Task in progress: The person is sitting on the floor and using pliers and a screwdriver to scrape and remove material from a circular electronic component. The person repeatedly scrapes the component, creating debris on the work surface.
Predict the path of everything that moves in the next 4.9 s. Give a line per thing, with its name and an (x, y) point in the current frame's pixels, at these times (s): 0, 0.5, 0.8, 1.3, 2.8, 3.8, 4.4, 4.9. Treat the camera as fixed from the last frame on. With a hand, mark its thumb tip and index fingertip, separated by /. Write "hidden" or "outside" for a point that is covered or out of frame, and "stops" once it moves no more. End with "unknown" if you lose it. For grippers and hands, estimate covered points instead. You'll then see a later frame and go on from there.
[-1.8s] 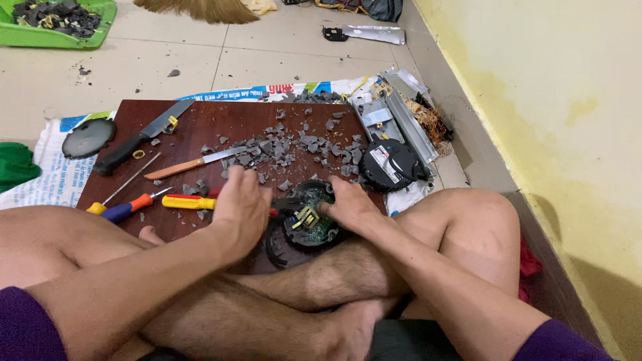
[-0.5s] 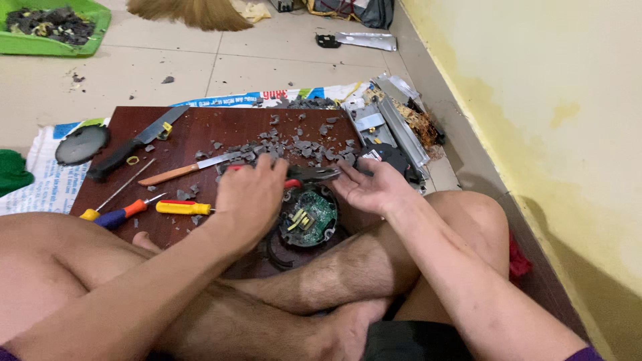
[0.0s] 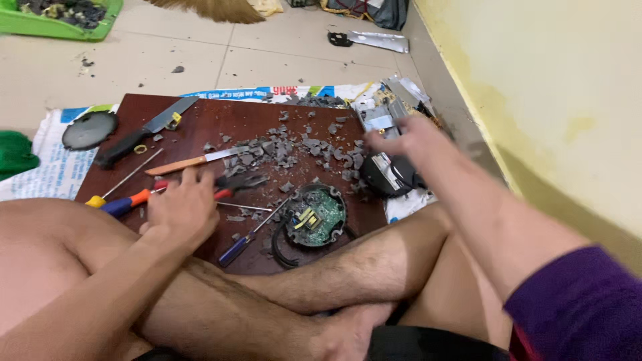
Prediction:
round black housing with green circuit board: (314, 217) (314, 217) (314, 216) (322, 170) (323, 218) (319, 215) (326, 217) (325, 216)
red and black pliers: (221, 188) (214, 202) (212, 218) stops
dark blue handled screwdriver: (250, 237) (250, 237) (259, 226) (259, 230) (241, 211) (274, 239) (270, 247) (269, 240)
left hand: (204, 210)/(206, 185) (220, 208)/(205, 199) (249, 250)/(246, 237) (244, 220)/(243, 240) (234, 214)/(235, 222) (261, 245)/(265, 247) (270, 264)/(271, 256) (272, 234)/(272, 237)
right hand: (399, 125)/(391, 138) (304, 197)/(328, 179) (320, 198)/(329, 186) (329, 168)/(340, 158) (333, 203)/(344, 190) (312, 221)/(333, 186) (311, 198)/(341, 170) (314, 203)/(328, 187)

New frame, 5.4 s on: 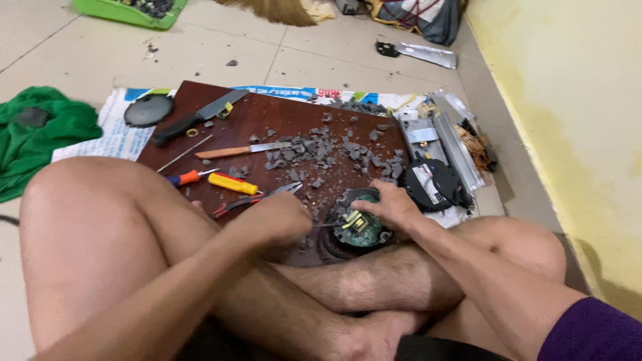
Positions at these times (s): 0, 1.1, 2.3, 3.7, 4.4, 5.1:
round black housing with green circuit board: (359, 219) (373, 208) (372, 213) (369, 213) (366, 220) (369, 214)
dark blue handled screwdriver: (311, 226) (316, 226) hidden (336, 212) (300, 227) (294, 222)
left hand: (296, 227)/(301, 229) (315, 223)/(319, 229) (338, 199)/(336, 210) (334, 212)/(336, 215) (308, 216)/(311, 220) (298, 211)/(304, 214)
right hand: (353, 198)/(367, 190) (362, 194)/(377, 185) (363, 195)/(377, 185) (368, 195)/(381, 187) (354, 201)/(365, 189) (355, 223)/(352, 211)

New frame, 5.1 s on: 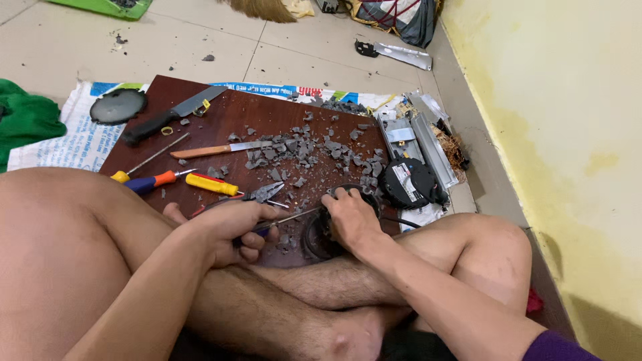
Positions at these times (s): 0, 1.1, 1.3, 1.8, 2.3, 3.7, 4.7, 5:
red and black pliers: (253, 199) (253, 199) (253, 199) (253, 199) (253, 199) (253, 199) (266, 188) (313, 210)
dark blue handled screwdriver: (275, 223) (295, 225) (295, 226) (293, 222) (307, 226) (321, 217) (268, 182) (268, 182)
left hand: (279, 211)/(285, 214) (291, 229)/(294, 223) (293, 230)/(293, 224) (288, 226)/(292, 223) (291, 236)/(289, 233) (298, 217)/(297, 221) (250, 193)/(243, 194) (297, 223)/(291, 223)
right hand: (336, 222)/(333, 210) (327, 210)/(330, 202) (328, 210)/(329, 203) (341, 190)/(346, 187) (343, 198)/(357, 184) (343, 200)/(353, 183) (363, 193)/(380, 186) (362, 195)/(377, 185)

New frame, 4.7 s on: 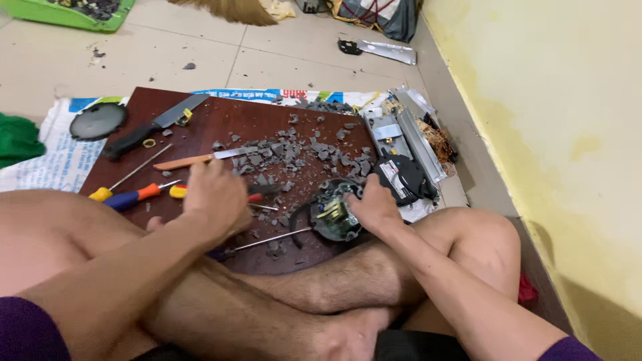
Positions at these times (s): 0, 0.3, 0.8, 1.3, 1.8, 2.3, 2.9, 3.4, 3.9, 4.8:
round black housing with green circuit board: (338, 211) (336, 210) (334, 210) (333, 211) (341, 207) (360, 216) (336, 205) stops
red and black pliers: (246, 196) (293, 214) (302, 217) (306, 216) (314, 227) (328, 205) (323, 191) (247, 199) (249, 206) (261, 228)
dark blue handled screwdriver: (246, 247) (246, 247) (246, 247) (246, 247) (246, 247) (246, 247) (246, 247) (246, 247) (246, 247) (244, 214)
left hand: (234, 201)/(228, 201) (283, 228)/(278, 228) (287, 234)/(280, 230) (298, 231)/(289, 231) (324, 218)/(330, 219) (327, 182)/(335, 178) (303, 203)/(308, 191) (232, 216)/(235, 205) (250, 220)/(239, 214) (235, 220)/(224, 225)
right hand: (348, 193)/(366, 184) (348, 195)/(363, 184) (347, 194)/(354, 175) (343, 196)/(349, 179) (355, 192)/(368, 182) (336, 200)/(353, 200) (377, 176)/(356, 182) (416, 125)/(400, 139) (335, 198)/(367, 188) (348, 193)/(363, 179)

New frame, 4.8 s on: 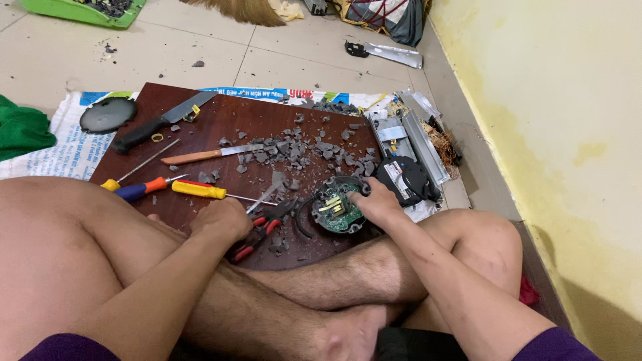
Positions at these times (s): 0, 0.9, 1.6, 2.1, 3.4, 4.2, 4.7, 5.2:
red and black pliers: (265, 225) (271, 220) (267, 205) stops
dark blue handled screwdriver: (249, 210) (260, 212) (262, 211) (255, 199) hidden (271, 215) stops
left hand: (240, 215)/(229, 220) (274, 239)/(246, 215) (273, 252)/(248, 216) (259, 234)/(244, 210) (285, 197)/(284, 207) (270, 220)/(274, 227) stops
right hand: (352, 192)/(367, 179) (352, 197)/(367, 179) (352, 197)/(365, 179) (351, 200)/(368, 180) (348, 196)/(347, 175) (324, 218)/(327, 208) (326, 212)/(331, 208) (321, 217)/(326, 209)

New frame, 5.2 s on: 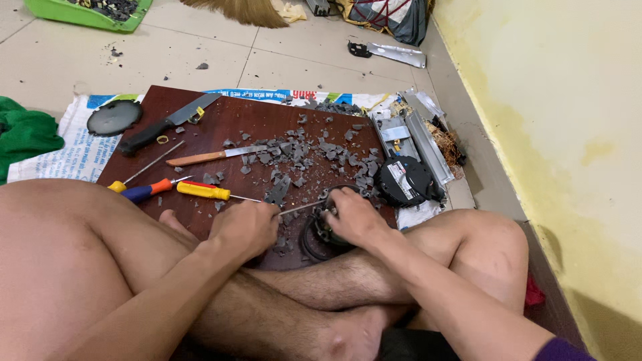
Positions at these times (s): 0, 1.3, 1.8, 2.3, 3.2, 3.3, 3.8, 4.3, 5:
round black housing with green circuit board: (339, 216) (355, 195) (345, 212) (345, 212) (335, 220) (335, 220) (337, 214) stops
red and black pliers: (276, 194) (269, 196) (296, 187) (299, 202) (297, 215) (298, 217) (288, 209) (295, 201) (247, 195)
dark blue handled screwdriver: (280, 214) (279, 228) stops
left hand: (273, 217)/(279, 222) (265, 208)/(251, 202) (287, 184)/(289, 182) (295, 198)/(298, 186) (290, 212)/(281, 206) (291, 216)/(280, 210) (288, 225)/(277, 224) (301, 216)/(287, 221) (238, 184)/(236, 195)
right hand: (325, 217)/(330, 210) (364, 173)/(377, 178) (358, 181)/(367, 185) (363, 180)/(371, 182) (343, 190)/(350, 196) (339, 192)/(348, 196) (347, 182)/(354, 169) (354, 192)/(350, 187) (346, 194)/(363, 182)

